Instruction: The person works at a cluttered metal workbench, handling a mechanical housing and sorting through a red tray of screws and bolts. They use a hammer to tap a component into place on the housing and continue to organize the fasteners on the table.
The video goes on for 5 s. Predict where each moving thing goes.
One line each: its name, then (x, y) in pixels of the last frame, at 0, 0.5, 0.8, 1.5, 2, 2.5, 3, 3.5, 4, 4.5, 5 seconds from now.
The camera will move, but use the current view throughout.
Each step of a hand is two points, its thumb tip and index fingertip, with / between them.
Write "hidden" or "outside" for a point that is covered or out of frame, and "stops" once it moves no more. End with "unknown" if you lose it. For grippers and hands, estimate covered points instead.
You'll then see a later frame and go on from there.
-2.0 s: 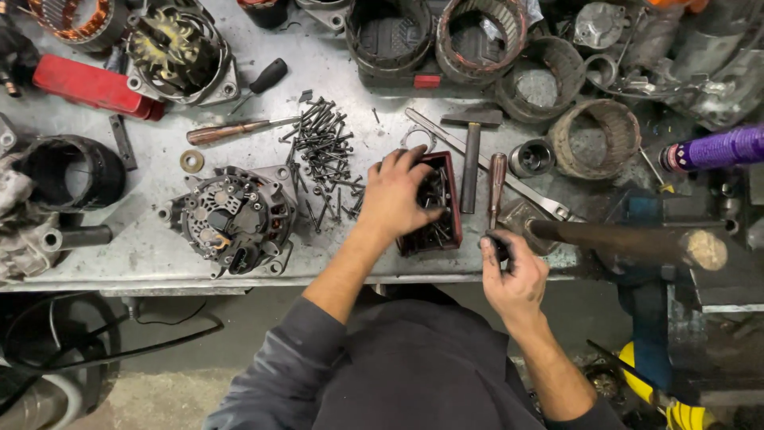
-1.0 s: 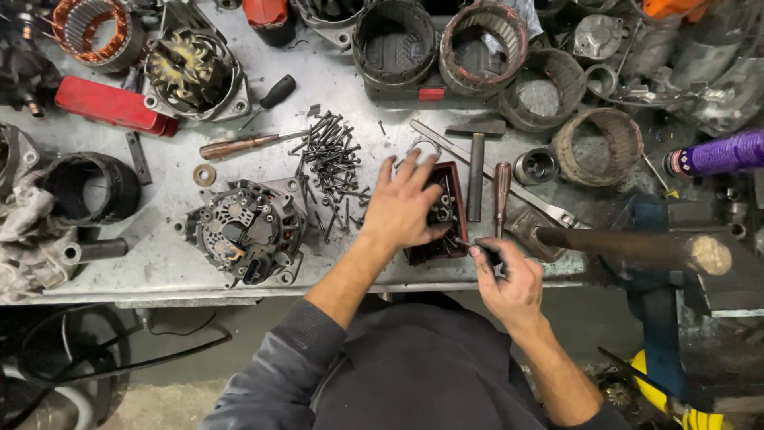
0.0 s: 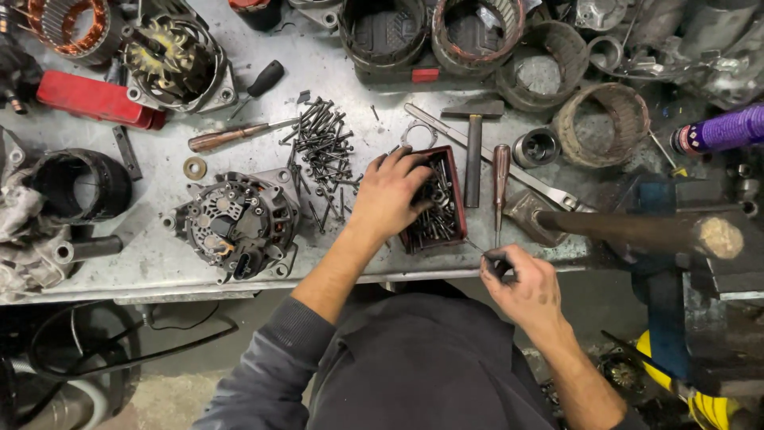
left hand: (430, 207)/(428, 173) (402, 202)/(398, 182) (404, 207)/(401, 189) (439, 225)/(435, 222) (417, 206)/(417, 205) (437, 229)/(436, 226) (434, 222)/(435, 219) (436, 240)/(447, 202) (446, 227)/(445, 203) (436, 198)/(436, 176) (381, 223)/(382, 214)
right hand: (482, 263)/(488, 258) (444, 252)/(450, 239) (445, 254)/(452, 240) (467, 258)/(477, 252) (468, 263)/(476, 258) (464, 266)/(470, 260) (468, 265)/(474, 260) (468, 265)/(474, 258) (478, 262)/(483, 258) (463, 259)/(467, 245) (436, 253)/(437, 237)

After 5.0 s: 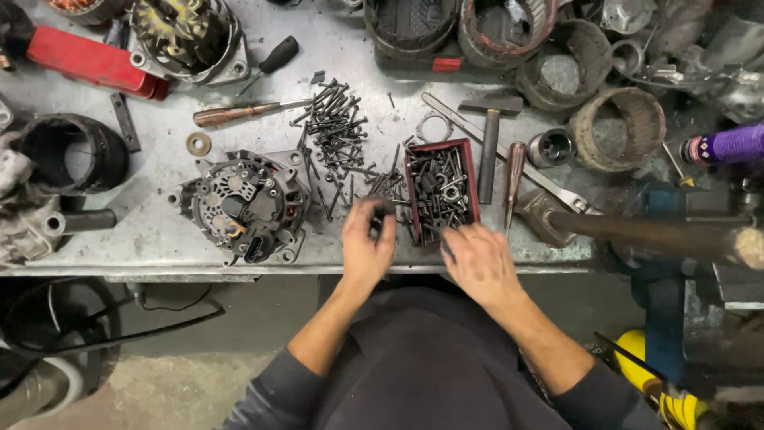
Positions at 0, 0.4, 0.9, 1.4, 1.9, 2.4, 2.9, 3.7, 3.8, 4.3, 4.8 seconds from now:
red tray of screws and bolts: (442, 191) (442, 191) (433, 192) (437, 186) (429, 179) (429, 179) (425, 171) (420, 168) (420, 170) (426, 165) (427, 168)
left hand: (392, 216)/(394, 207) (401, 233)/(391, 219) (411, 245)/(397, 220) (393, 226)/(384, 212) (371, 212)/(364, 208) (387, 221)/(384, 205) (373, 198)/(369, 187) (377, 198)/(360, 178) (382, 192)/(367, 173) (406, 203)/(402, 181) (396, 194)/(398, 152)
right hand: (442, 250)/(444, 234) (437, 245)/(435, 231) (435, 246)/(437, 229) (431, 234)/(432, 219) (393, 201)/(388, 190) (411, 219)/(403, 209) (410, 215)/(413, 166) (404, 156)/(408, 128) (406, 156)/(412, 141) (408, 190)/(406, 141) (407, 200)/(437, 186)

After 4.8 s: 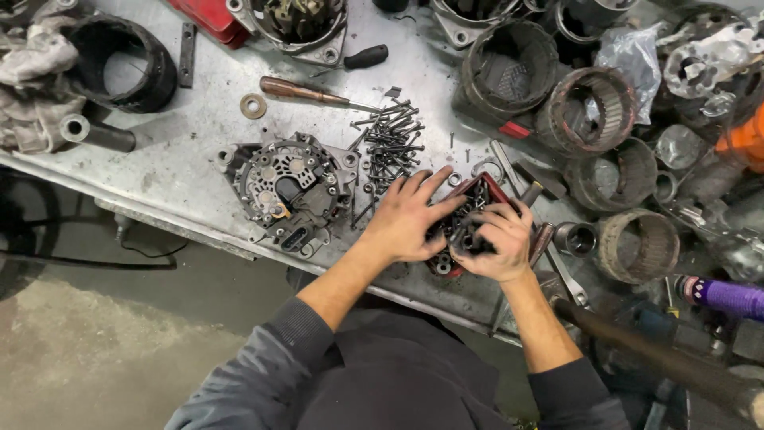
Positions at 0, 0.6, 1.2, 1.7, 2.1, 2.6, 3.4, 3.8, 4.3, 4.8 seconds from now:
left hand: (438, 235)/(458, 199) (432, 244)/(446, 214) (432, 245)/(448, 230) (437, 239)/(454, 211) (431, 240)/(447, 220) (447, 240)/(461, 205) (441, 219)/(450, 204) (454, 220)/(467, 199) (446, 228)/(458, 219) (464, 206)/(467, 201)
right hand: (449, 246)/(480, 244) (448, 245)/(476, 239) (450, 241)/(470, 215) (451, 246)/(478, 240) (447, 240)/(468, 221) (451, 247)/(475, 229) (456, 232)/(473, 243) (458, 233)/(476, 249) (458, 235)/(481, 236) (460, 236)/(477, 250)

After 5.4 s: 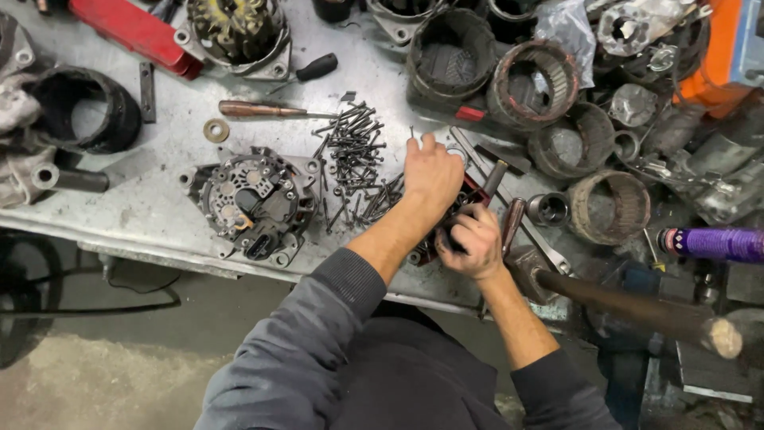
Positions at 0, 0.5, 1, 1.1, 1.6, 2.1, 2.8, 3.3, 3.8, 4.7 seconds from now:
left hand: (450, 165)/(445, 165) (425, 194)/(427, 178) (435, 199)/(446, 176) (435, 204)/(441, 185) (417, 221)/(422, 206) (435, 228)/(433, 195) (430, 224)/(430, 198) (390, 241)/(391, 231) (383, 262)/(383, 255) (383, 251)/(379, 219)
right hand: (438, 228)/(455, 242) (470, 209)/(478, 221) (484, 201)/(487, 195) (478, 201)/(485, 194) (472, 219)/(476, 209) (475, 218)/(475, 210) (463, 204)/(461, 212) (480, 210)/(482, 204) (457, 204)/(464, 182) (422, 226)/(428, 207)

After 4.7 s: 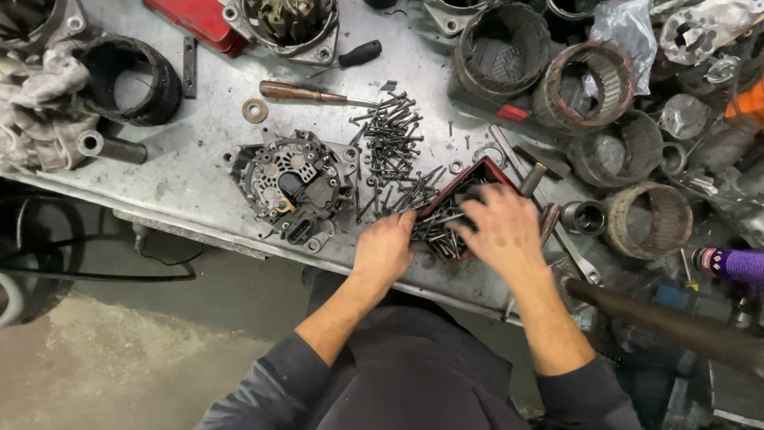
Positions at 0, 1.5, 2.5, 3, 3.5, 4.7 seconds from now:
left hand: (409, 248)/(409, 216) (410, 256)/(402, 236) (425, 243)/(420, 224) (430, 248)/(420, 223) (416, 251)/(417, 229) (406, 206)/(401, 200)
right hand: (454, 227)/(462, 209) (446, 251)/(462, 204) (434, 243)/(435, 223) (432, 230)/(433, 220) (441, 224)/(463, 184) (442, 235)/(462, 208)

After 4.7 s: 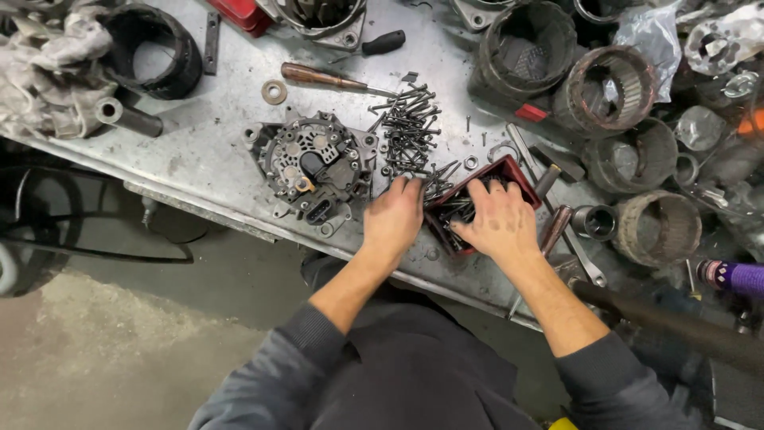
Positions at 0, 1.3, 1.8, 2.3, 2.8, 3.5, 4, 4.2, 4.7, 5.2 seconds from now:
left hand: (422, 191)/(417, 185) (408, 209)/(409, 198) (419, 205)/(420, 193) (464, 175)/(434, 142) (480, 217)/(490, 180) (513, 220)/(494, 206) (507, 212)/(510, 198) (514, 198)/(509, 199) (523, 213)/(524, 209) (464, 236)/(461, 241)
right hand: (456, 223)/(477, 197) (413, 144)/(411, 109) (461, 151)/(466, 109) (511, 277)/(518, 256) (490, 228)/(511, 213) (489, 247)/(493, 243) (493, 247)/(496, 241) (493, 248)/(496, 240) (514, 246)/(520, 237) (480, 244)/(477, 236)

